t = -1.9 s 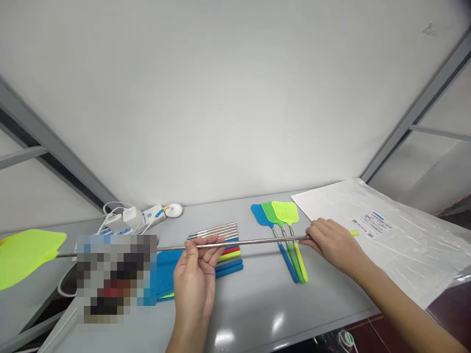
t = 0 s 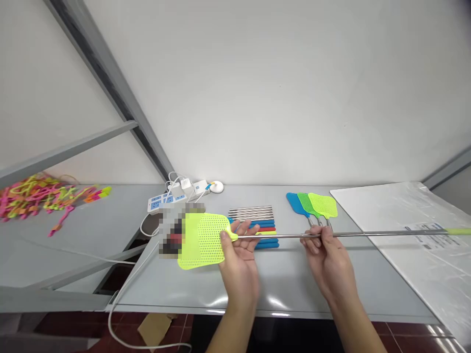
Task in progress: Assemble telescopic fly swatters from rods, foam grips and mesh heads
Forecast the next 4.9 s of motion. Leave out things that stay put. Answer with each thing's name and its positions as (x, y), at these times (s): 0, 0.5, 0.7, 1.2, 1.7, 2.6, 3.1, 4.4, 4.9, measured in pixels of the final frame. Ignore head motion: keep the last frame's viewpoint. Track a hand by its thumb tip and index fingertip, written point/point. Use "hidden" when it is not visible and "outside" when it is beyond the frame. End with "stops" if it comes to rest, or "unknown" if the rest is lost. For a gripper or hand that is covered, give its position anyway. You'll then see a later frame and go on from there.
neon yellow telescopic fly swatter: (324, 234) (317, 247) (302, 248) (282, 248) (284, 245) (259, 240) (327, 221) (316, 219) (315, 219)
left hand: (221, 231)/(235, 222) (196, 245)/(212, 236) (217, 254)/(233, 242) (223, 242)/(237, 234) (201, 229)/(216, 222) (245, 220)/(257, 220) (309, 260)/(316, 250) (270, 254)/(276, 251) (271, 253)/(276, 251)
right hand: (323, 230)/(313, 234) (340, 247)/(332, 250) (306, 247)/(298, 250) (280, 241)/(271, 246) (357, 231)/(340, 244) (303, 263)/(301, 260) (338, 249)/(339, 248) (328, 238)/(327, 241) (328, 238)/(327, 240)

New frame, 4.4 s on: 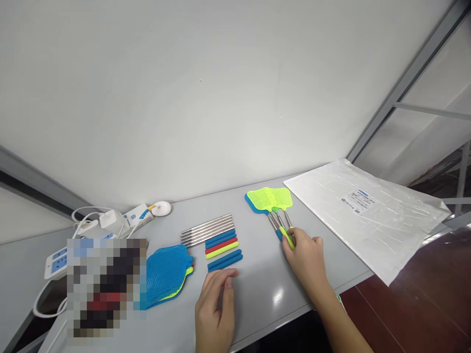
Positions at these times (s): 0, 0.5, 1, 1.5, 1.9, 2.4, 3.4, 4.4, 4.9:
blue foam grip: (225, 264) (225, 264) (225, 264) (228, 269) (230, 270) (230, 277) (220, 307) hidden hidden
telescopic metal rod: (207, 223) (207, 223) (207, 223) (207, 223) (205, 227) (217, 204) (236, 284) (207, 306) (209, 300)
left hand: (230, 282)/(237, 275) (230, 282)/(237, 275) (230, 282)/(238, 275) (213, 292)/(217, 273) (215, 294)/(220, 279) (219, 296)/(221, 288) (224, 307)/(227, 299) unknown
right hand: (287, 236)/(287, 239) (287, 236)/(287, 238) (286, 236)/(287, 237) (230, 231)/(232, 235) (203, 226)/(204, 230) (215, 209)/(215, 206) (228, 298)/(221, 299) (178, 303)/(200, 332) (180, 299)/(206, 318)

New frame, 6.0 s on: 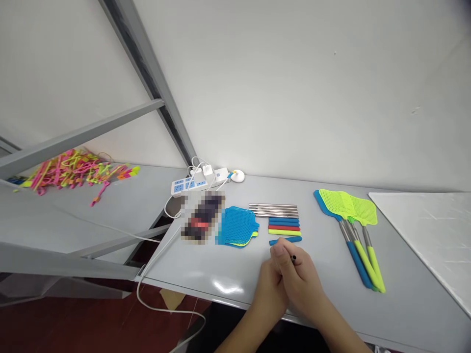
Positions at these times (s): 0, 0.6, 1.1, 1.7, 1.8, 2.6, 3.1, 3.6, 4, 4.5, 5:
blue foam grip: hidden (270, 269) (207, 268) (215, 267) (216, 267) (299, 270) (300, 270) (301, 279) (302, 295) (289, 294) (275, 293)
telescopic metal rod: (293, 258) (267, 254) (201, 252) (216, 243) (218, 242) (323, 262) (321, 264) (322, 270) (325, 285) (328, 301) (325, 312)
blue mesh swatter head: (238, 225) (238, 225) (234, 226) (240, 227) (257, 227) (397, 252) (394, 251) (396, 254) (384, 256) (367, 252) (379, 261)
left hand: (291, 256)/(295, 273) (279, 254)/(278, 272) (214, 253)/(219, 266) (223, 251)/(231, 261) (226, 252)/(233, 262) (314, 270)/(311, 277) (314, 270)/(312, 277) (317, 277)/(313, 284) (323, 293)/(313, 314) (327, 309)/(327, 348) (324, 323)/outside
right hand: (273, 245)/(285, 268) (272, 221)/(266, 220) (229, 235)/(233, 209) (241, 224)/(243, 214) (256, 223)/(257, 224) (417, 263)/(393, 250) (408, 262)/(381, 252) (406, 264)/(385, 248) (390, 266)/(372, 255) (356, 273)/(369, 298) (339, 289)/(331, 284)

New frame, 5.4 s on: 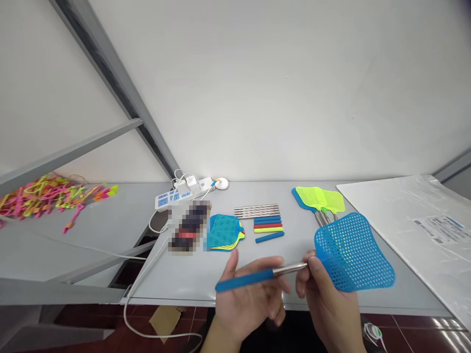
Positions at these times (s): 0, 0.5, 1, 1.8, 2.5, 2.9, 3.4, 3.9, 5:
blue foam grip: (245, 280) (232, 286) (218, 280) (176, 268) (181, 269) (190, 270) (239, 274) (227, 279) (228, 269)
telescopic metal rod: (288, 269) (277, 270) (303, 263) (329, 251) (345, 256) (352, 259) (373, 266) (362, 287) (316, 263)
blue mesh swatter head: (352, 253) (335, 254) (414, 244) outside hidden hidden hidden hidden (432, 253)
left hand: (246, 254)/(283, 264) (265, 273)/(275, 263) (254, 270)/(266, 266) (209, 261)/(224, 257) (211, 261)/(226, 257) (178, 265)/(200, 266) (229, 266)/(251, 267) (227, 267)/(247, 275) (236, 261)/(257, 262)
right hand: (308, 257)/(305, 258) (301, 255)/(297, 265) (325, 253)/(320, 249) (380, 240)/(371, 240) (348, 249)/(338, 250) (356, 252)/(346, 253) (297, 270)/(289, 260) (284, 283)/(285, 280) (292, 271)/(292, 262)

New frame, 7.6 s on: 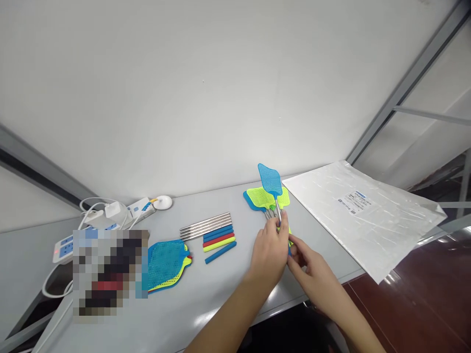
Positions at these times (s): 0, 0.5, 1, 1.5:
blue foam grip: (288, 246) (291, 229) (288, 235) (289, 234)
blue mesh swatter head: (270, 179) (273, 190) stops
left hand: (277, 238)/(286, 213) (291, 251)/(291, 230) (289, 258)/(288, 232) (290, 265)/(282, 235)
right hand: (288, 252)/(283, 235) (293, 234)/(288, 222) (290, 238)/(286, 229) (291, 243)/(288, 231)

